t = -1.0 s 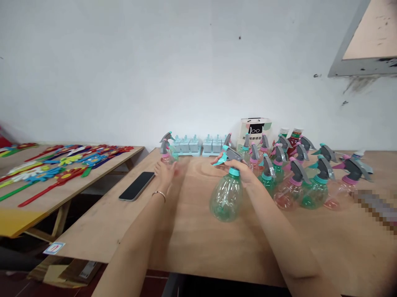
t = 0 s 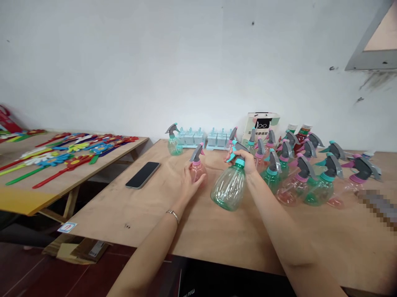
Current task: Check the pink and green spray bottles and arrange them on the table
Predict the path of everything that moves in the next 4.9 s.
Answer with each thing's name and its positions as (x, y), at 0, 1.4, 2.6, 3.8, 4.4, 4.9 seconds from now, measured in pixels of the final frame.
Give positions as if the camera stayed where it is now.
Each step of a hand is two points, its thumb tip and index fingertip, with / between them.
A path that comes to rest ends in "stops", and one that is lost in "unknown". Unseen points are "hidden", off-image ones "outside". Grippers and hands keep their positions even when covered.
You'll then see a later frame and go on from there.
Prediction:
light green spray bottle: (230, 181) (227, 185) (234, 160) (232, 162) stops
pink spray bottle: (197, 167) (197, 168) (198, 168) (220, 179) (226, 180) (224, 178)
light green spray bottle: (174, 143) (174, 143) (174, 143) (175, 142) (192, 172) (197, 175)
left hand: (203, 175)/(193, 163) (203, 175)/(194, 162) (204, 175)/(193, 163) (179, 144)/(163, 138) (197, 175)/(184, 166) (202, 179)/(191, 167)
right hand: (233, 151)/(230, 152) (228, 153)/(224, 155) (226, 164)/(243, 154) (218, 163)/(210, 156) (225, 159)/(217, 156) (226, 159)/(222, 156)

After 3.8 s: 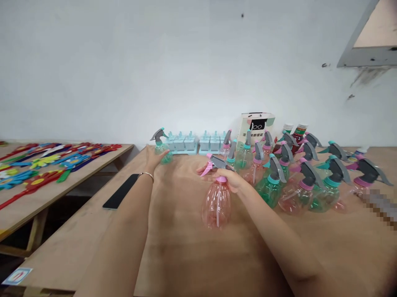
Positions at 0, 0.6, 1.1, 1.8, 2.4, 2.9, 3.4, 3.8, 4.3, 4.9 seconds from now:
pink spray bottle: (217, 200) (223, 198) (221, 194) (220, 195) (219, 197) (220, 202) (238, 194) (238, 187) (236, 188) (235, 187)
light green spray bottle: (163, 150) (183, 187) (189, 192) (188, 190) (187, 190) (188, 191) (188, 192) (187, 197) (189, 203) (196, 215)
left hand: (168, 151)/(149, 145) (189, 188)/(174, 178) (196, 193)/(182, 179) (197, 193)/(181, 180) (197, 193)/(182, 180) (197, 193)/(182, 180) (197, 194)/(182, 179) (195, 184)/(186, 164) (198, 180)/(194, 168) (202, 179)/(204, 168)
right hand: (213, 176)/(203, 168) (220, 172)/(211, 167) (222, 170)/(217, 167) (223, 170)/(219, 165) (219, 172)/(214, 167) (211, 173)/(207, 170) (229, 174)/(232, 172) (230, 193)/(237, 179) (227, 203)/(240, 177) (226, 203)/(238, 178)

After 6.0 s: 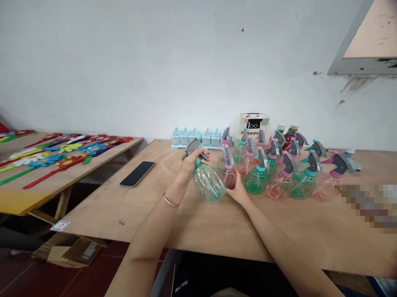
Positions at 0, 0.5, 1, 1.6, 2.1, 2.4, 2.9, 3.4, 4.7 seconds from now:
light green spray bottle: (223, 162) (223, 162) (223, 162) (223, 162) (223, 162) (223, 162) (227, 157) (226, 168) (227, 176)
pink spray bottle: (230, 175) (229, 175) (228, 176) (226, 177) (223, 179) (214, 180) (211, 172) (210, 178) (207, 174)
light green spray bottle: (208, 178) (205, 181) (171, 173) (169, 151) (169, 147) (170, 144) stops
left hand: (206, 148)/(206, 155) (207, 151)/(208, 158) (178, 160)/(173, 154) (174, 148)/(165, 146) unknown
right hand: (220, 187)/(232, 168) (220, 187)/(232, 168) (220, 187)/(232, 169) (218, 189)/(231, 170) (216, 194)/(227, 174) (206, 197)/(220, 175) (218, 163)/(234, 153) (217, 176)/(231, 162) (218, 185)/(230, 169)

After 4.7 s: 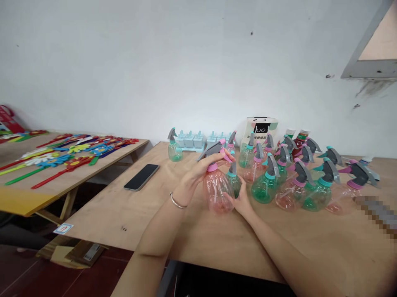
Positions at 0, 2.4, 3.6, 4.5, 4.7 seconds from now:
light green spray bottle: (233, 183) (229, 181) (195, 191) (212, 191) (211, 193)
pink spray bottle: (218, 186) (168, 157) stops
pink spray bottle: (231, 145) (231, 145) (230, 150) (235, 182) (235, 182)
left hand: (228, 153)/(226, 161) (172, 152)/(155, 147) (203, 176)/(207, 169) (212, 161)/(211, 166) (214, 163)/(215, 163)
right hand: (224, 192)/(237, 175) (222, 192)/(235, 175) (221, 155)/(236, 151) (228, 193)/(237, 177) (228, 193)/(237, 177)

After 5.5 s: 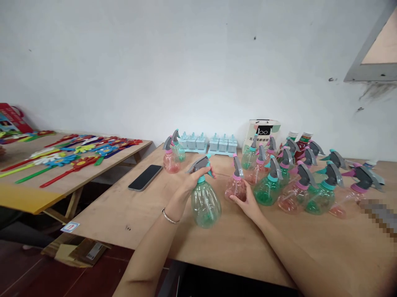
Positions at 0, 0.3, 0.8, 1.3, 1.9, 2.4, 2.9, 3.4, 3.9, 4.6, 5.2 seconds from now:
light green spray bottle: (205, 200) (205, 196) (199, 192) (156, 179) (160, 172) stops
pink spray bottle: (236, 185) (236, 186) (237, 186) (235, 186) (234, 186) (232, 194) (226, 193) (232, 192) (229, 195) (229, 193) (160, 190)
darker green spray bottle: (268, 186) (268, 186) (268, 186) (268, 186) (268, 186) (268, 186) (268, 186) (269, 186) (260, 192) (257, 192) (255, 192)
left hand: (212, 167)/(213, 175) (213, 166)/(213, 171) (200, 162)/(200, 172) (162, 160)/(159, 157) (158, 156)/(142, 151) (240, 195)/(234, 168) (231, 170)/(231, 167) (232, 162)/(232, 165) (229, 161)/(229, 168) (229, 159)/(231, 165) (164, 162)/(163, 160)
right hand: (231, 195)/(239, 179) (231, 195)/(240, 179) (231, 195)/(239, 179) (230, 196)/(238, 179) (229, 197)/(237, 180) (222, 209)/(235, 192) (271, 183)/(290, 174) (261, 180)/(278, 172) (259, 184)/(265, 177) (256, 185)/(262, 178) (254, 186)/(260, 178)

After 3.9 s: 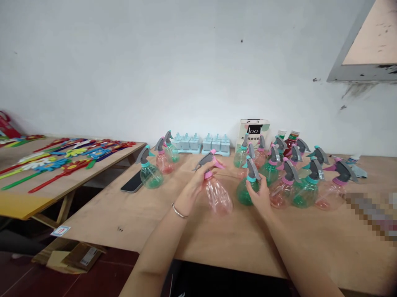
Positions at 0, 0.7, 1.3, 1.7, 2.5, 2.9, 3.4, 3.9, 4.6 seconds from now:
pink spray bottle: (216, 191) (217, 190) (149, 190) (139, 192) stops
darker green spray bottle: (249, 188) (246, 188) (244, 189) (243, 189) (232, 190) (229, 190) (226, 189) (228, 199) (228, 196)
pink spray bottle: (249, 160) (249, 160) (249, 160) (249, 160) (249, 160) (249, 160) (250, 164) (250, 177) (249, 176)
left hand: (216, 160)/(217, 166) (216, 158)/(219, 163) (153, 162)/(153, 160) (141, 168)/(137, 168) (235, 189)/(227, 167) unknown
right hand: (247, 181)/(253, 174) (245, 182)/(251, 175) (243, 183)/(249, 175) (241, 184)/(248, 175) (231, 191)/(237, 174) (244, 180)/(251, 166) (241, 163)/(249, 159) (240, 177)/(246, 170) (239, 177)/(245, 171)

